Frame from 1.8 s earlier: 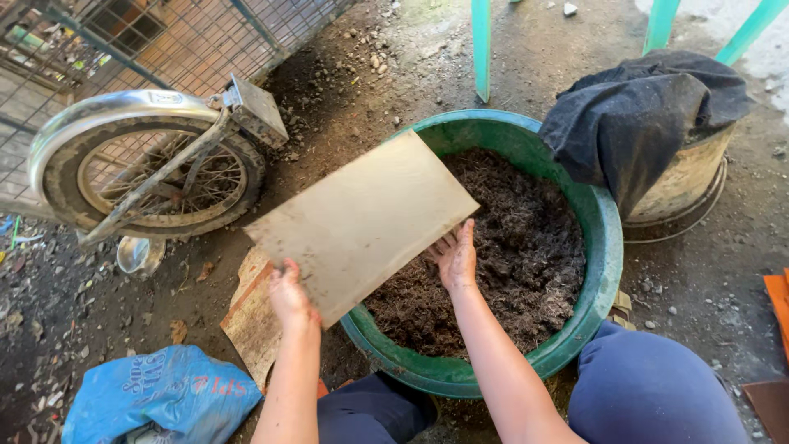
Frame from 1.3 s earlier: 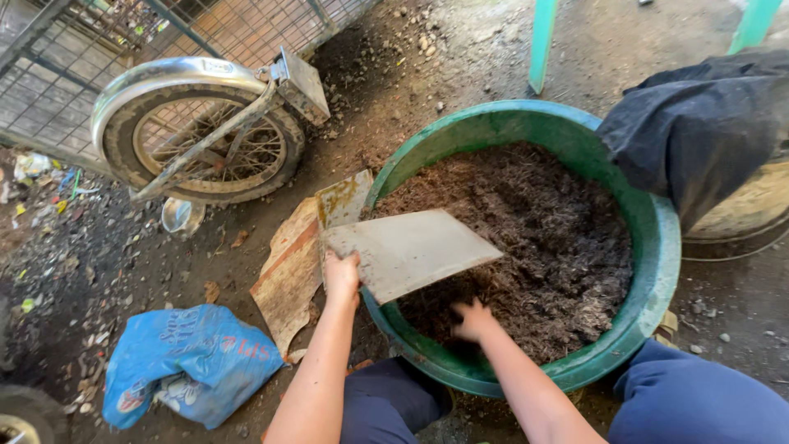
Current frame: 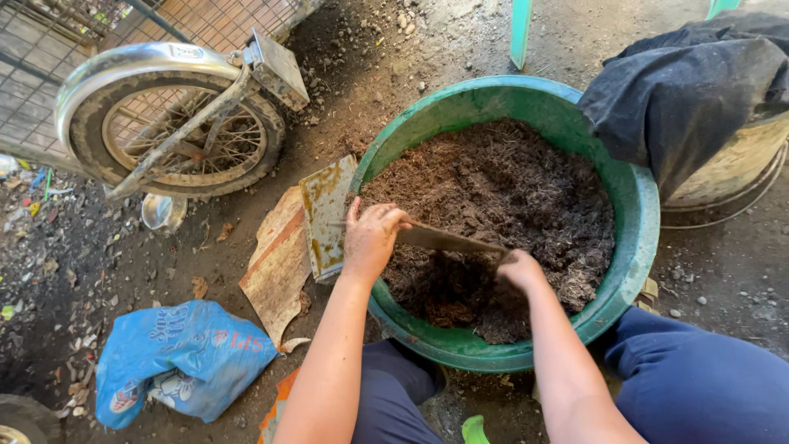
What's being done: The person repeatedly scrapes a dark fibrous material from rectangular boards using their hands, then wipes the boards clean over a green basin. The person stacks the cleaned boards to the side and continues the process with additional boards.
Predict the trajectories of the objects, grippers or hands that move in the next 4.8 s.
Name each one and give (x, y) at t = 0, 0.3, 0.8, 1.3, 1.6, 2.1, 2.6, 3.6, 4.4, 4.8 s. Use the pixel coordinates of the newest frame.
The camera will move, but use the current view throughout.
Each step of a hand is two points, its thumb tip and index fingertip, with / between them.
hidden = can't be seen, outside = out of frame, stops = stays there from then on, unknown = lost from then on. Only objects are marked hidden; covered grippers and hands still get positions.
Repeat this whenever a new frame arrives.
beige rectangular board: (444, 241) (446, 238) (440, 243) (426, 233) (408, 213) (453, 212) (452, 217) (429, 226) (407, 234) (413, 223)
left hand: (403, 221)/(407, 220) (403, 216)/(401, 212) (396, 228)/(397, 219) (358, 200)/(361, 199) (312, 193)/(311, 189) (405, 209)/(409, 164) (402, 219)/(407, 209) (425, 203)/(437, 202) (381, 224)/(386, 213) (378, 208)/(379, 206)
right hand: (489, 269)/(492, 255) (484, 207)/(494, 196) (462, 196)/(463, 199) (549, 189)/(544, 197) (506, 164)/(494, 161) (422, 209)/(420, 203) (518, 179)/(527, 169) (496, 326)/(497, 314) (442, 224)/(438, 209) (506, 252)/(511, 230)

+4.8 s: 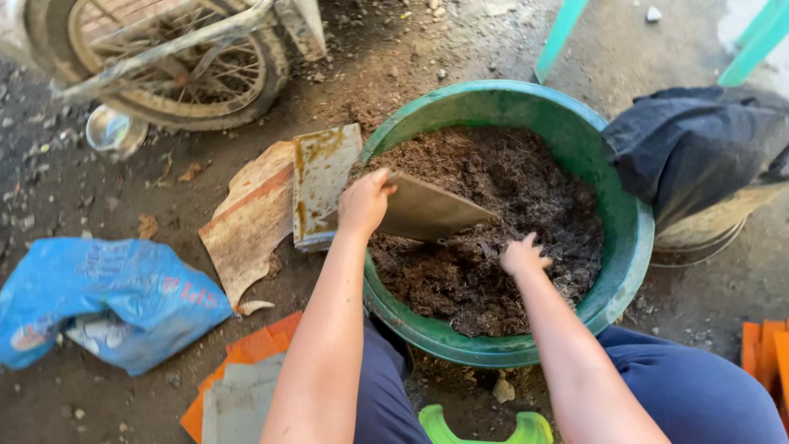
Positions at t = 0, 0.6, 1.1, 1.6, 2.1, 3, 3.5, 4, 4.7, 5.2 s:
beige rectangular board: (419, 207) (322, 221) (328, 219) (201, 306) outside (240, 353) stops
left hand: (391, 184)/(391, 181) (275, 184)/(261, 165) (264, 184)/(254, 181) (115, 333)/(108, 333) outside (295, 233)/(291, 234) (304, 236)/(297, 243) (302, 232)/(288, 244) (286, 230)/(287, 252) (289, 222)/(292, 219)
right hand: (496, 256)/(503, 235) (508, 220)/(509, 200) (520, 196)/(523, 176) (520, 189)/(525, 170) (508, 202)/(514, 184) (484, 293)/(497, 235) (490, 299)/(509, 246) (493, 293)/(506, 245) (515, 283)/(502, 239) (489, 300)/(506, 252)

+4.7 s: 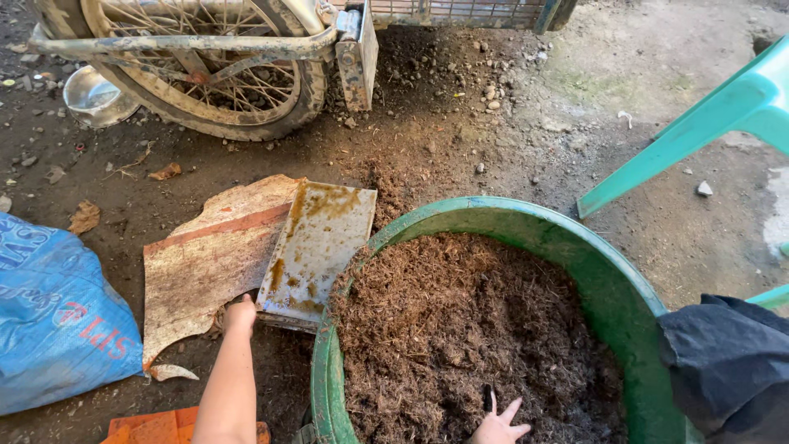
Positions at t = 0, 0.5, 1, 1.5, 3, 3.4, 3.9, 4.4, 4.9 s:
brown-stained rectangular board: (318, 250) (321, 237) (254, 263) (344, 269) (337, 299) (344, 299) (383, 322) (418, 369) (417, 357)
clump of brown fibre: hidden hidden hidden hidden hidden hidden (478, 364) (375, 348) (444, 352)
left hand: (251, 281)/(243, 305) (258, 278)/(263, 273) (110, 332)/(109, 331) (183, 312)/(191, 319) (219, 320)/(223, 320) (221, 321)/(224, 325) (297, 295)/(303, 296) (347, 362)/(323, 328) (339, 367)/(319, 346)
right hand: (497, 432)/(494, 371) (461, 442)/(494, 385) (492, 375)/(495, 368) (423, 261)/(441, 243) (426, 323)/(430, 277) (425, 328)/(428, 287) (481, 384)/(474, 356) (348, 377)/(374, 330) (477, 369)/(478, 342)

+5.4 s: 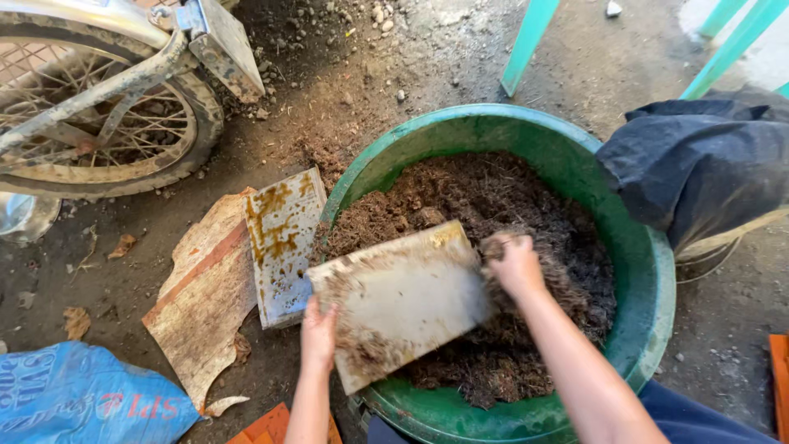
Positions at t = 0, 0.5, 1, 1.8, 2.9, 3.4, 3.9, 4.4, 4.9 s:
brown-stained rectangular board: (397, 303) (417, 321) (418, 318) (411, 318) (422, 313) (427, 309) (422, 298) (426, 289) (425, 290)
clump of brown fibre: (497, 249) (442, 259) (386, 259) (412, 318) (354, 302) (360, 300) (368, 320) (376, 338) (428, 297)
left hand: (336, 301)/(318, 286) (358, 323)/(341, 311) (353, 327)/(337, 315) (347, 326)/(331, 312) (349, 319)/(344, 302) (317, 318)/(345, 297) (309, 295)/(343, 277) (310, 278)/(354, 256) (312, 287)/(346, 258)
right hand: (491, 263)/(489, 243) (446, 272)/(439, 256) (383, 273)/(379, 258) (411, 327)/(407, 307) (369, 327)/(354, 308) (369, 320)/(359, 305) (380, 340)/(369, 326) (383, 355)/(379, 342) (412, 297)/(415, 296)

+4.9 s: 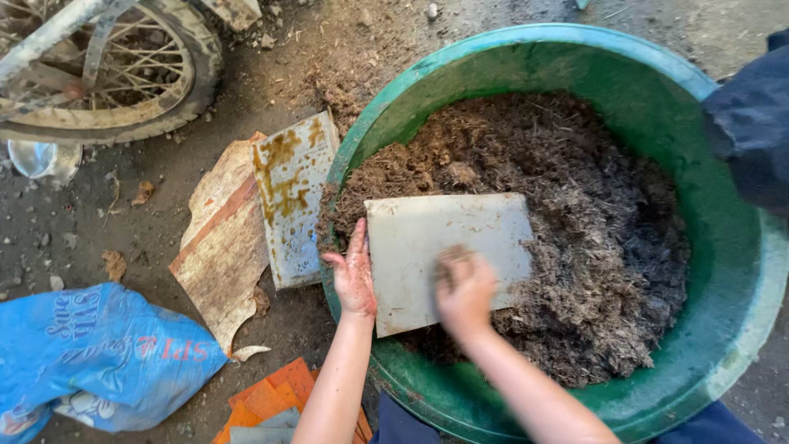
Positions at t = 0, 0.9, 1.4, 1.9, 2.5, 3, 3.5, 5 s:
brown-stained rectangular board: (449, 260) (447, 260) (446, 262) (405, 269) (398, 209) (407, 243) (397, 263) (396, 276)
clump of brown fibre: (452, 265) (389, 312) (499, 191) (428, 241) (515, 234) hidden hidden hidden
clump of brown fibre: hidden hidden hidden hidden hidden hidden (508, 253) (443, 191)
left hand: (321, 255)/(362, 220) (317, 273)/(359, 232) (371, 262)/(368, 240) (332, 286)/(318, 270) (319, 259)/(305, 234) (337, 251)/(346, 239) (329, 291)/(324, 281) (344, 304)/(330, 291)
right hand: (434, 265)/(438, 263) (383, 335)/(381, 316) (489, 200)/(488, 187) (420, 256)/(421, 236) (504, 248)/(510, 233) (466, 332)/(465, 284) (494, 280)/(495, 242) (429, 200)/(423, 178)

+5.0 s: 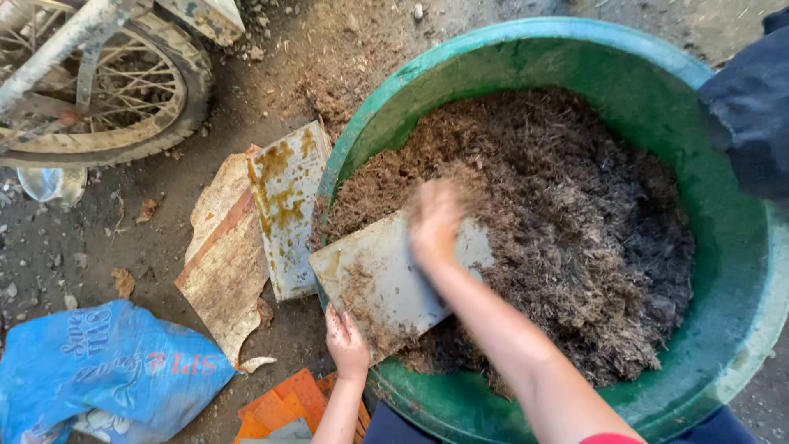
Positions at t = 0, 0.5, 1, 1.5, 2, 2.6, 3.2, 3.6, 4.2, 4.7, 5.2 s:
brown-stained rectangular board: (397, 281) (404, 273) (414, 255) (413, 256) (423, 255) (433, 252) (433, 251) (422, 259) (435, 258) (428, 264) (426, 256)
clump of brown fibre: (438, 195) (475, 198) (434, 286) hidden hidden hidden hidden hidden hidden hidden hidden
clump of brown fibre: hidden hidden hidden hidden (492, 228) (356, 251) (353, 247) (426, 200) (395, 313) (480, 279) (445, 249)
left hand: (346, 312)/(332, 299) (350, 312)/(337, 298) (356, 300)/(345, 285) (359, 303)/(344, 289) (382, 299)/(362, 277) (396, 297)/(370, 275) (396, 294)/(370, 270) (389, 292)/(365, 272) (367, 281)/(366, 274) (360, 281)/(355, 280) (380, 292)/(362, 287)
right hand: (424, 204)/(417, 183) (469, 209)/(465, 187) (407, 299)/(425, 266) (522, 220)/(506, 184) (497, 255)/(487, 225) (361, 268)/(340, 245) (359, 264)/(345, 235) (416, 203)/(430, 192) (404, 341)/(388, 311) (476, 295)/(473, 274) (429, 265)/(434, 237)

